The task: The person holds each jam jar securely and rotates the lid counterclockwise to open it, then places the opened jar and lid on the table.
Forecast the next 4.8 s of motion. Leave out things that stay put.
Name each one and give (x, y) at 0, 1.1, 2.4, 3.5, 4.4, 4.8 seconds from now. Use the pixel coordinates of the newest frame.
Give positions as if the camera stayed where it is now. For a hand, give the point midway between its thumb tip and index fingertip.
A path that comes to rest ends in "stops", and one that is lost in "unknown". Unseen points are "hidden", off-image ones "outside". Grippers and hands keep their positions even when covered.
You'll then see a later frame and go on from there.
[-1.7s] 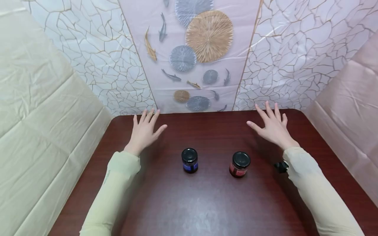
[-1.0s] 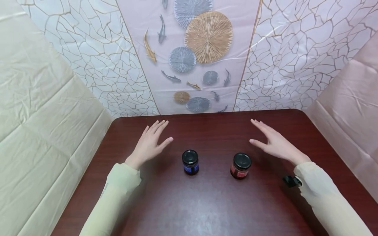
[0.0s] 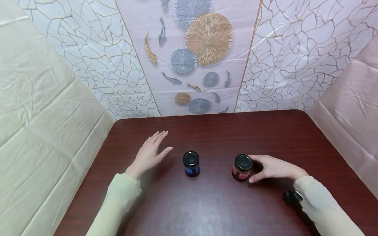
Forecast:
glass jam jar with red label: (241, 170) (241, 170) (245, 135) (243, 117) (224, 120) (218, 123)
black round jar lid: (244, 162) (243, 162) (248, 127) (242, 107) (219, 110) (213, 114)
right hand: (247, 167) (242, 169) (245, 134) (241, 118) (222, 121) (216, 124)

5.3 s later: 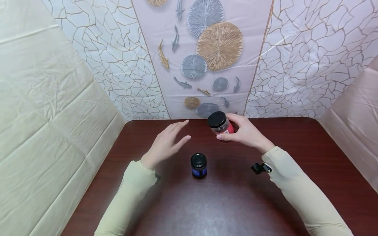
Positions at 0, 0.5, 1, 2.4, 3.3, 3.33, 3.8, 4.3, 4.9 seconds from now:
glass jam jar with red label: (222, 127) (219, 130) (216, 133) (214, 139) (213, 131) (213, 131) (210, 140) (209, 139) (212, 134)
black round jar lid: (217, 119) (213, 123) (209, 127) (206, 133) (206, 123) (206, 123) (201, 135) (199, 135) (203, 128)
left hand: (193, 129) (204, 127) (210, 129) (217, 133) (215, 121) (215, 121) (216, 130) (216, 132) (213, 122)
right hand: (220, 130) (218, 133) (214, 136) (211, 141) (211, 129) (211, 129) (206, 142) (204, 144) (207, 136)

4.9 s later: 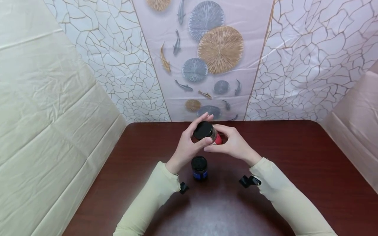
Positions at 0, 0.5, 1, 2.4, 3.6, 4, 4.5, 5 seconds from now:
glass jam jar with red label: (213, 136) (213, 148) (214, 139) (213, 147) (215, 146) (213, 145) (215, 139) (215, 148)
black round jar lid: (203, 130) (205, 140) (206, 131) (204, 141) (206, 139) (205, 138) (207, 131) (207, 140)
left hand: (213, 125) (215, 136) (214, 128) (215, 138) (215, 136) (217, 135) (217, 128) (219, 134)
right hand: (208, 139) (210, 151) (210, 142) (210, 150) (211, 149) (210, 148) (211, 142) (212, 151)

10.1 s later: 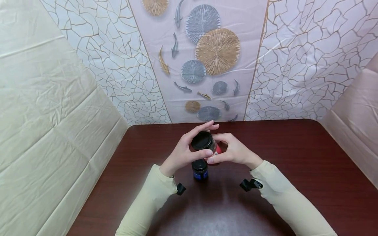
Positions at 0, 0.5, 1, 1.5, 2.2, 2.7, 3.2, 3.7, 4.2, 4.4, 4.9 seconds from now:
glass jam jar with red label: (211, 148) (214, 145) (216, 145) (214, 147) (212, 147) (214, 146) (216, 144) (217, 143) stops
black round jar lid: (202, 140) (204, 137) (208, 136) (206, 139) (203, 139) (205, 138) (207, 137) (208, 135) (206, 133) (204, 131) (198, 127)
left hand: (217, 136) (215, 136) (212, 136) (212, 138) (217, 135) (217, 136) (215, 135) (212, 133) (209, 131) (207, 129) (202, 126)
right hand: (208, 151) (212, 149) (213, 146) (211, 149) (210, 151) (212, 149) (214, 148) (215, 146) (215, 144) (216, 144) (219, 142)

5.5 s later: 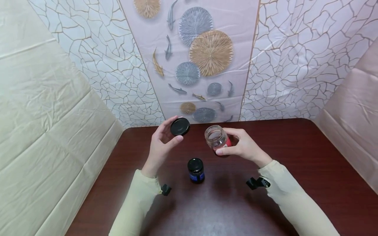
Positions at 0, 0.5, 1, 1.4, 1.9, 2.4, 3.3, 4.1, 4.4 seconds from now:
glass jam jar with red label: (218, 140) (224, 137) (227, 136) (231, 136) (244, 134) (260, 128) (277, 130) (285, 135) (285, 137)
black round jar lid: (180, 127) (173, 127) (165, 126) (160, 126) (158, 126) stops
left hand: (184, 126) (177, 127) (169, 126) (163, 126) (161, 127) stops
right hand: (218, 142) (223, 139) (227, 137) (230, 137) (243, 135) (259, 129) (275, 129) (283, 135) (283, 138)

